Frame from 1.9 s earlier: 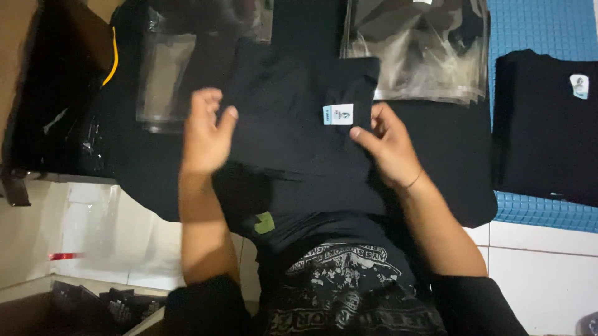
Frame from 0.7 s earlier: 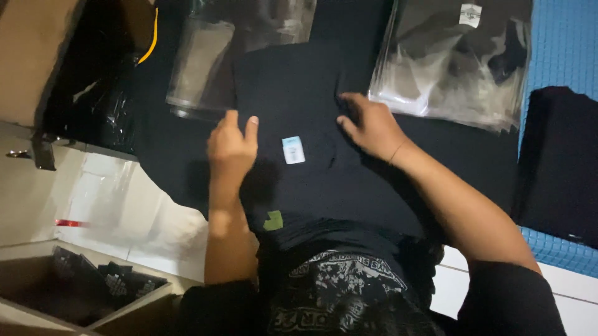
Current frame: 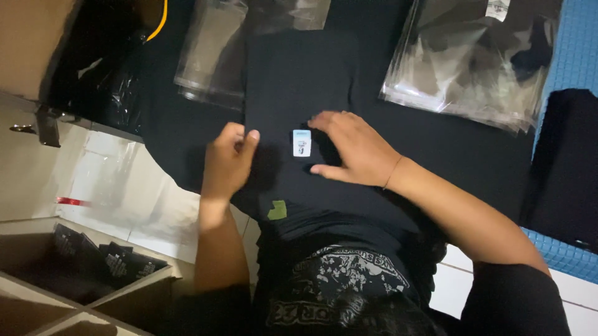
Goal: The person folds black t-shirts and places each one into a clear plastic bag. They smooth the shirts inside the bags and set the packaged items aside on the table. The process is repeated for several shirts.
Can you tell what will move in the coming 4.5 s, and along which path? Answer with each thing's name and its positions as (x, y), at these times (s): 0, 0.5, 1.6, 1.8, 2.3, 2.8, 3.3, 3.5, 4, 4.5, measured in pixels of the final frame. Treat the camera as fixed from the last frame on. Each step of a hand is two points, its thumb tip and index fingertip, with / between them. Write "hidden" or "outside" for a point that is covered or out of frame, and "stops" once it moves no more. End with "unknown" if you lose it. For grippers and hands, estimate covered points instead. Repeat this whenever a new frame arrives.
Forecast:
folded black t-shirt with a white and blue label: (301, 103) (296, 91) (309, 74) (304, 82) (301, 103) (303, 102) (303, 101) (302, 101) (302, 101) (306, 100)
left hand: (254, 133)/(247, 142) (234, 108)/(240, 105) (265, 71)/(267, 60) (259, 76)/(263, 65) (244, 73)/(243, 76) (259, 72)/(251, 75) (264, 72)/(252, 67) (263, 71)/(253, 65) (262, 71)/(251, 69) (258, 72)/(251, 72)
right hand: (310, 172)/(308, 125) (301, 86)/(309, 91) (330, 64)/(336, 73) (320, 82)/(337, 91) (289, 176)/(272, 139) (350, 83)/(361, 66) (352, 69)/(355, 65) (370, 65)/(367, 57) (352, 63)/(360, 67) (375, 52)/(372, 56)

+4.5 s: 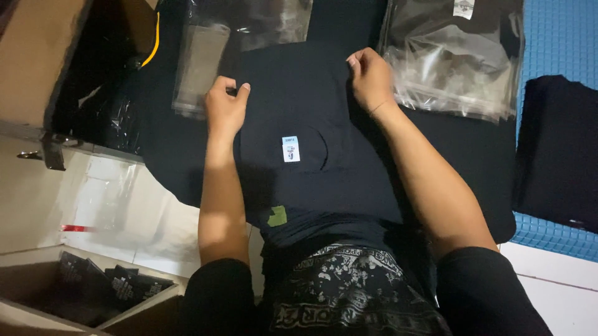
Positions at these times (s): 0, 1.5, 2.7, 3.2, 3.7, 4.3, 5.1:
folded black t-shirt with a white and blue label: (293, 108) (293, 113) (313, 110) (312, 107) (331, 112) (352, 177) (335, 135)
clear plastic bag: (234, 39) (234, 39) (234, 39) (234, 39) (234, 39) (239, 74) (270, 61)
left hand: (246, 86)/(239, 87) (282, 93)/(268, 62) (322, 167)/(312, 158) (234, 134)/(253, 123) (219, 101)/(223, 100) (253, 107)/(231, 94) (273, 116)/(277, 109)
right hand: (353, 59)/(350, 63) (298, 97)/(311, 57) (347, 153)/(355, 114) (341, 160)/(336, 135) (366, 149)/(363, 139) (427, 198)/(424, 190) (393, 154)/(383, 146)

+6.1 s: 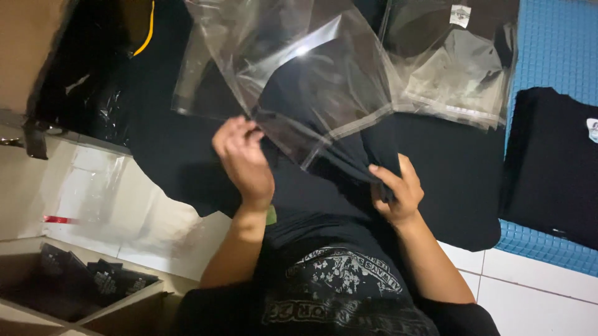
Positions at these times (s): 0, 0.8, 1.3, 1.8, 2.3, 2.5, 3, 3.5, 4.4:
folded black t-shirt with a white and blue label: (332, 117) (319, 132) (323, 131) (325, 126) (325, 117) (325, 110) (311, 94) (308, 92) (279, 63)
clear plastic bag: (294, 65) (285, 99) (305, 102) (319, 114) (334, 114) (332, 112) (315, 91) (314, 92) (291, 82)
left hand: (237, 142)/(247, 122) (283, 155)/(298, 131) (268, 154)/(313, 132) (276, 157)/(314, 131) (271, 136)/(319, 135) (273, 136)/(295, 131) (335, 191)/(298, 119) (313, 154)/(319, 142) (299, 150)/(304, 140)
right hand: (377, 177)/(371, 169) (366, 180)/(356, 171) (376, 178)/(371, 168) (364, 176)/(359, 159) (367, 158)/(361, 141) (369, 148)/(359, 134) (348, 137)/(341, 120) (348, 138)/(340, 116) (320, 89)/(313, 67)

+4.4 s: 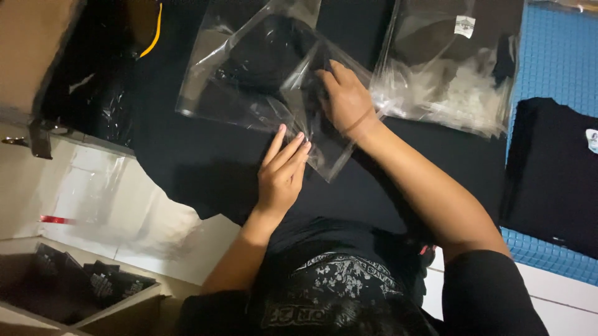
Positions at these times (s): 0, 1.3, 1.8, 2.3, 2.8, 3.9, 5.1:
folded black t-shirt with a white and blue label: (285, 67) (291, 71) (293, 86) (297, 87) (291, 96) (287, 83) (293, 88)
clear plastic bag: (301, 86) (300, 88) (310, 101) (312, 99) (307, 107) (305, 95) (308, 97)
left hand: (305, 154)/(310, 143) (185, 45)/(194, 39) (222, 61)/(226, 59) (229, 65)/(233, 58) (230, 71)/(233, 56) (223, 65)/(213, 36) (261, 85)/(248, 51)
right hand: (325, 94)/(318, 72) (318, 109)/(306, 107) (317, 160)/(301, 140) (292, 112)/(288, 83) (273, 108)/(268, 71) (259, 89)/(262, 34) (303, 149)/(304, 85)

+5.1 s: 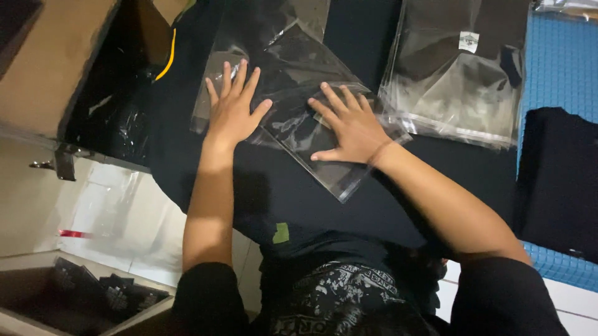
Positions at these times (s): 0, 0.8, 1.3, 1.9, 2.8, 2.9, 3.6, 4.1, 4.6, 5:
folded black t-shirt with a white and blue label: (301, 101) (297, 98) (297, 98) (297, 98) (297, 98) (297, 98) (285, 94) (291, 96) (464, 21) (475, 32)
clear plastic bag: (316, 110) (311, 113) (311, 113) (311, 113) (311, 113) (311, 113) (296, 110) (299, 120) (463, 54) (474, 52)
left hand: (270, 99)/(257, 67) (265, 100)/(257, 67) (274, 105)/(263, 71) (272, 106)/(262, 73) (279, 112)/(269, 76) (279, 113)/(268, 77) (261, 120)/(243, 126) (255, 115)/(245, 110) (408, 6)/outside (425, 25)/(411, 22)
right hand: (312, 160)/(312, 99) (315, 163)/(312, 103) (316, 166)/(320, 100) (311, 163)/(312, 100) (323, 191)/(309, 137) (327, 197)/(311, 143) (345, 102)/(350, 79) (333, 87)/(338, 79) (550, 15)/(551, 5) (549, 38)/(536, 45)

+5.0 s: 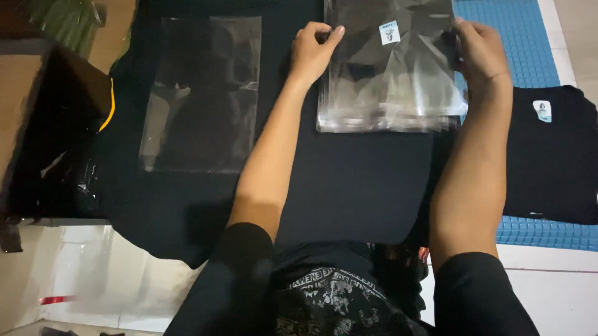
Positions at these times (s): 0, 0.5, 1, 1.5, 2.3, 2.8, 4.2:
folded black t-shirt with a white and blue label: (391, 28) (388, 33) (387, 34) (387, 35) (387, 36) (389, 39) (376, 30)
clear plastic bag: (394, 47) (392, 51) (390, 53) (389, 53) (389, 57) (393, 59) (379, 46)
left hand: (342, 30)/(332, 29) (339, 40)/(322, 25) (338, 38)/(321, 21) (335, 45)/(327, 19) (335, 45)/(329, 19) (340, 44)/(333, 18) (335, 41)/(328, 17)
right hand: (453, 22)/(446, 30) (448, 28)/(446, 30) (458, 25)/(447, 21) (442, 38)/(442, 12) (439, 41)/(445, 11) (438, 41)/(443, 15) outside

